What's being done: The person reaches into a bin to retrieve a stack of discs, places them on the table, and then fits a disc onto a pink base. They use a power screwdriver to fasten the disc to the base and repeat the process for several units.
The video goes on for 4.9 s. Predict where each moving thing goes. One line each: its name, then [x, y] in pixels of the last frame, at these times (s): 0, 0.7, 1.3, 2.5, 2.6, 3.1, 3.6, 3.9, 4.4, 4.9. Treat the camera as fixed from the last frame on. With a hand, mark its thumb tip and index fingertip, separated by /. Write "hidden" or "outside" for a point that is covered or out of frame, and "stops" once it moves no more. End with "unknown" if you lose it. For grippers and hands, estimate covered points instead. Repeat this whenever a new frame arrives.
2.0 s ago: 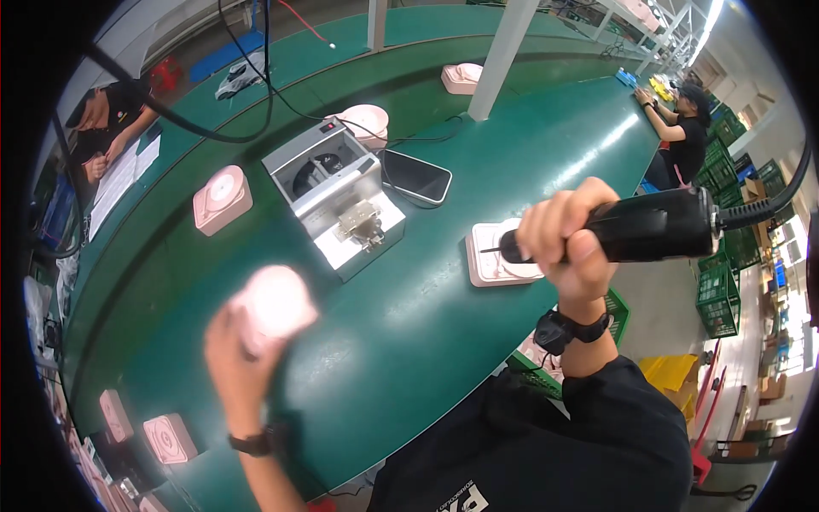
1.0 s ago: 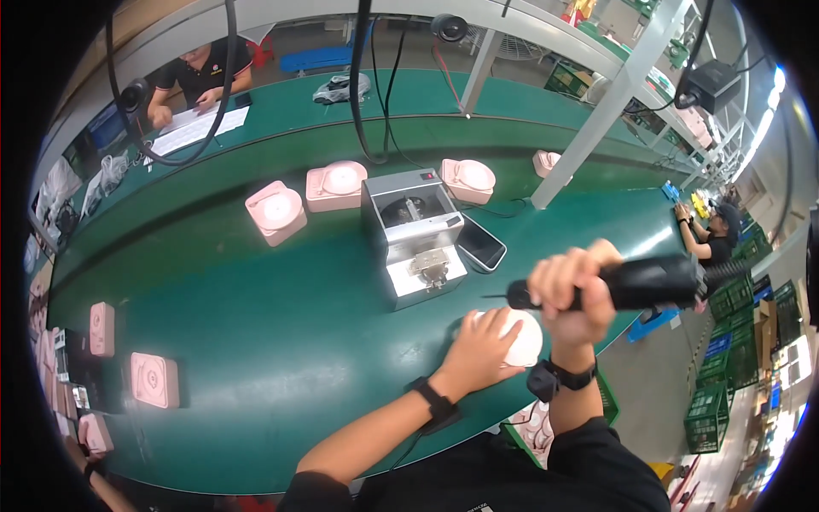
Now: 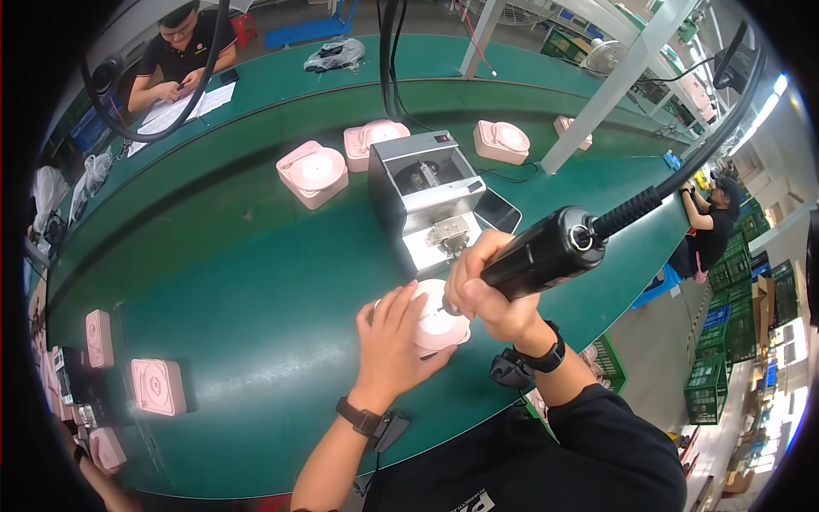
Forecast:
black power screwdriver: [531, 260] [511, 268] [534, 227] hidden hidden hidden hidden hidden [457, 296] [457, 296]
pink base with fitted disc: [431, 319] [432, 316] [335, 290] hidden hidden hidden hidden hidden [251, 250] [251, 250]
stack of pink and white discs: hidden hidden hidden hidden hidden hidden [487, 329] [509, 335] [551, 348] [598, 270]
left hand: [448, 348]/[424, 297] [451, 349]/[424, 293] [321, 318]/[296, 280] [557, 352]/[582, 321] [556, 349]/[581, 319] [557, 343]/[580, 312] [568, 340]/[586, 309] [565, 343]/[584, 310] [569, 350]/[591, 317] [571, 353]/[591, 342]
right hand: [459, 282]/[477, 278] [441, 288]/[461, 284] [501, 253]/[507, 239] [509, 350]/[523, 354] [508, 340]/[521, 347] [482, 330]/[503, 327] [476, 327]/[500, 316] [458, 331]/[467, 325] [542, 349]/[551, 350] [606, 270]/[602, 252]

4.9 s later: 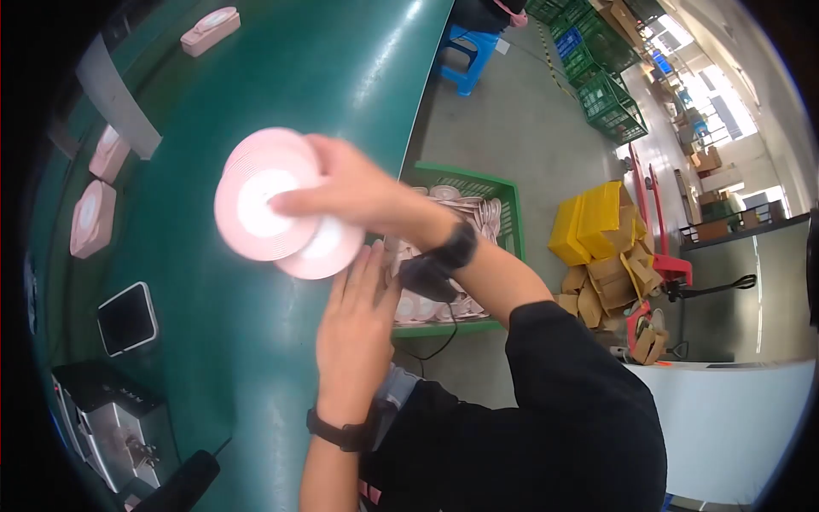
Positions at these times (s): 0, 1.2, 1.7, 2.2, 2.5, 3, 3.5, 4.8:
stack of pink and white discs: [284, 202] [224, 262] stops
stack of pink and white discs: hidden hidden [501, 268] [483, 131] [313, 155] [282, 185] stops
stack of pink and white discs: hidden hidden hidden hidden hidden hidden [496, 277] [483, 254]
left hand: [379, 317]/[394, 275] [402, 292]/[404, 280] [400, 294]/[401, 277] [403, 288]/[404, 260] [395, 294]/[405, 263] [386, 303]/[400, 270] [371, 309]/[394, 283] [376, 311]/[394, 287]
right hand: [283, 202]/[282, 155] [483, 282]/[502, 273] [503, 276]/[505, 276] [490, 135]/[477, 123] [310, 139]/[309, 132] [473, 170]/[484, 163] [477, 297]/[500, 302] [483, 253]/[503, 229]

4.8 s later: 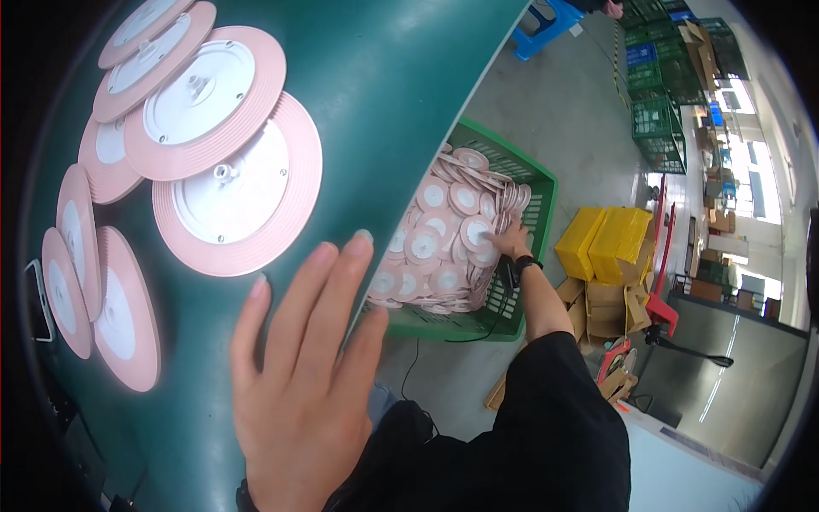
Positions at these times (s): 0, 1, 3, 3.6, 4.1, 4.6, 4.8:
stack of pink and white discs: [484, 237] [481, 215] [622, 250] [161, 12] [244, 26] outside outside
pink disc with white center: hidden hidden [614, 183] outside outside outside outside
left hand: [330, 366]/[367, 331] [343, 351]/[359, 334] [378, 324]/[332, 239] [311, 263]/[171, 203] [309, 247]/[176, 189] unknown
right hand: [485, 236]/[515, 215] [476, 233]/[498, 220] [587, 208]/[577, 176] outside outside outside outside

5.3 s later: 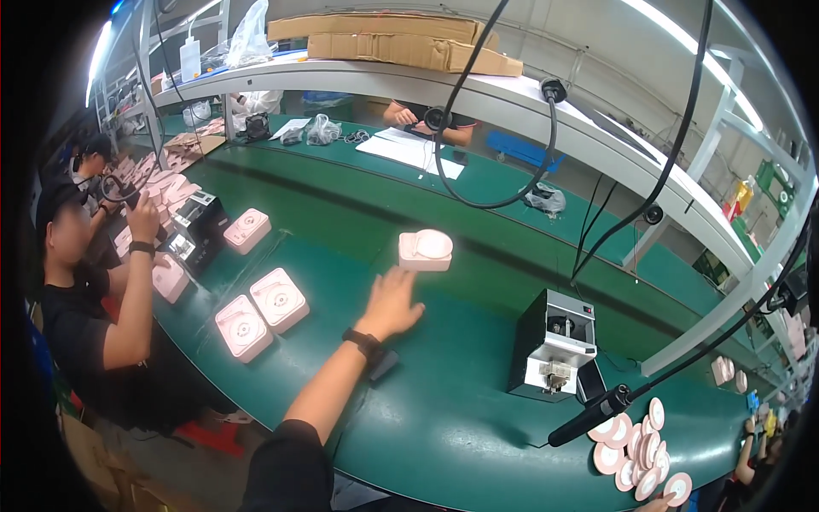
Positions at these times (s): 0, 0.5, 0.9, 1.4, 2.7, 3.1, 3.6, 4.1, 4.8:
pink base with fitted disc: [425, 250] [453, 257] stops
square pink base: [279, 300] [319, 334] [443, 425] [458, 439] [462, 342] stops
pink disc with white center: [677, 489] [589, 482] [478, 426] [470, 442] [478, 340] [478, 340] [478, 340] [478, 340] [471, 340]
square pink base: [243, 328] [243, 328] [243, 328] [243, 328] [240, 331] [342, 393] [470, 441] [472, 441] [476, 450]
pink disc with white center: hidden hidden [651, 474] [651, 474] [665, 507] [558, 456] [500, 439] [493, 439] [491, 448]
left hand: [420, 300]/[412, 277] [323, 297]/[305, 301] [426, 391]/[432, 376] [436, 414]/[445, 411] [255, 313]/[237, 291] [327, 386]/[312, 366] [450, 446]/[457, 419] [449, 443]/[454, 416] [455, 362]/[461, 328]
right hand: [687, 477]/[686, 477] [589, 494]/[585, 484] [491, 440]/[502, 416] [459, 462]/[488, 425] outside/[675, 510] [554, 478]/[553, 458] [481, 470]/[493, 434] [482, 494]/[509, 454] [525, 474]/[556, 452]

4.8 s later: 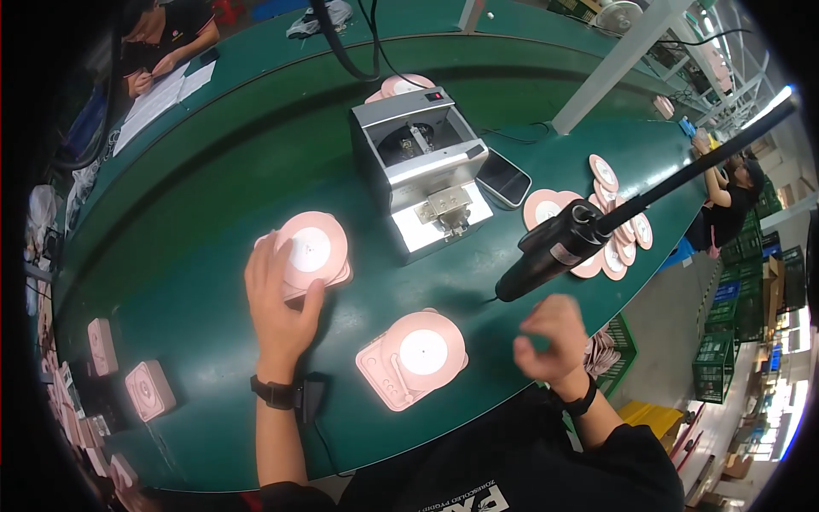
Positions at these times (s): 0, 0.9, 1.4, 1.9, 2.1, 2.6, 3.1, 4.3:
black power screwdriver: [552, 250] [540, 159] [596, 164] [625, 145] [559, 161] [542, 150] [530, 141] [432, 227]
square pink base: [302, 260] [369, 310] [369, 307] [367, 300] [368, 299] [380, 297] [380, 299] [346, 327]
pink disc with white center: [311, 248] [375, 300] [375, 297] [376, 291] [376, 289] [388, 289] [388, 291] [349, 317]
left hand: [318, 284]/[290, 244] [393, 334]/[365, 278] [387, 332]/[364, 278] [384, 330]/[354, 275] [384, 331]/[351, 275] [379, 332]/[349, 277] [383, 332]/[352, 274] [395, 332]/[364, 275]
right hand: [498, 350]/[517, 312] [480, 166]/[489, 167] [523, 153]/[529, 158] [560, 134]/[554, 141] [492, 169]/[499, 171] [464, 176]/[482, 163] [454, 167]/[475, 161] [351, 282]/[369, 261]

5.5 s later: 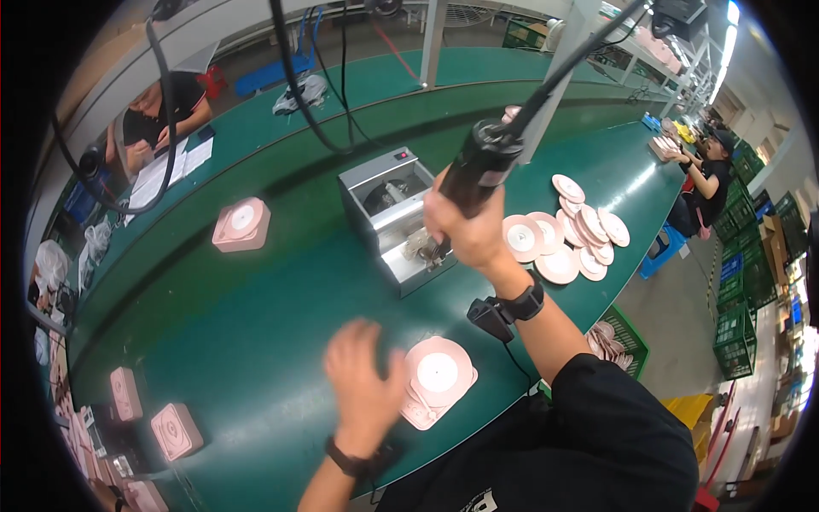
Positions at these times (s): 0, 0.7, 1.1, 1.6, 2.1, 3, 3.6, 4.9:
black power screwdriver: [473, 177] [484, 282] [467, 294] [497, 262] [521, 242] [497, 249] stops
square pink base: [433, 383] [426, 347] [420, 351] [408, 349] [216, 259] stops
pink disc with white center: [438, 371] [432, 339] [424, 345] [412, 340] [220, 248] stops
square pink base: [177, 431] [177, 431] [177, 431] [177, 431] [180, 430] [405, 380] [392, 361] [391, 365]
pink disc with white center: hidden hidden hidden hidden hidden [531, 231] [460, 342] [403, 358]
left hand: [397, 360]/[370, 326] [449, 366]/[418, 317] [449, 370]/[418, 320] [431, 376]/[406, 325] [170, 415]/[157, 412] [394, 363]/[393, 336] [368, 353]/[374, 340] [368, 363]/[369, 343]
right hand: [422, 198]/[437, 191] [425, 315]/[438, 299] [417, 324]/[429, 310] [450, 293]/[455, 288] [518, 256]/[495, 230] [521, 257]/[527, 236] [492, 339]/[494, 334] [477, 372]/[467, 331]

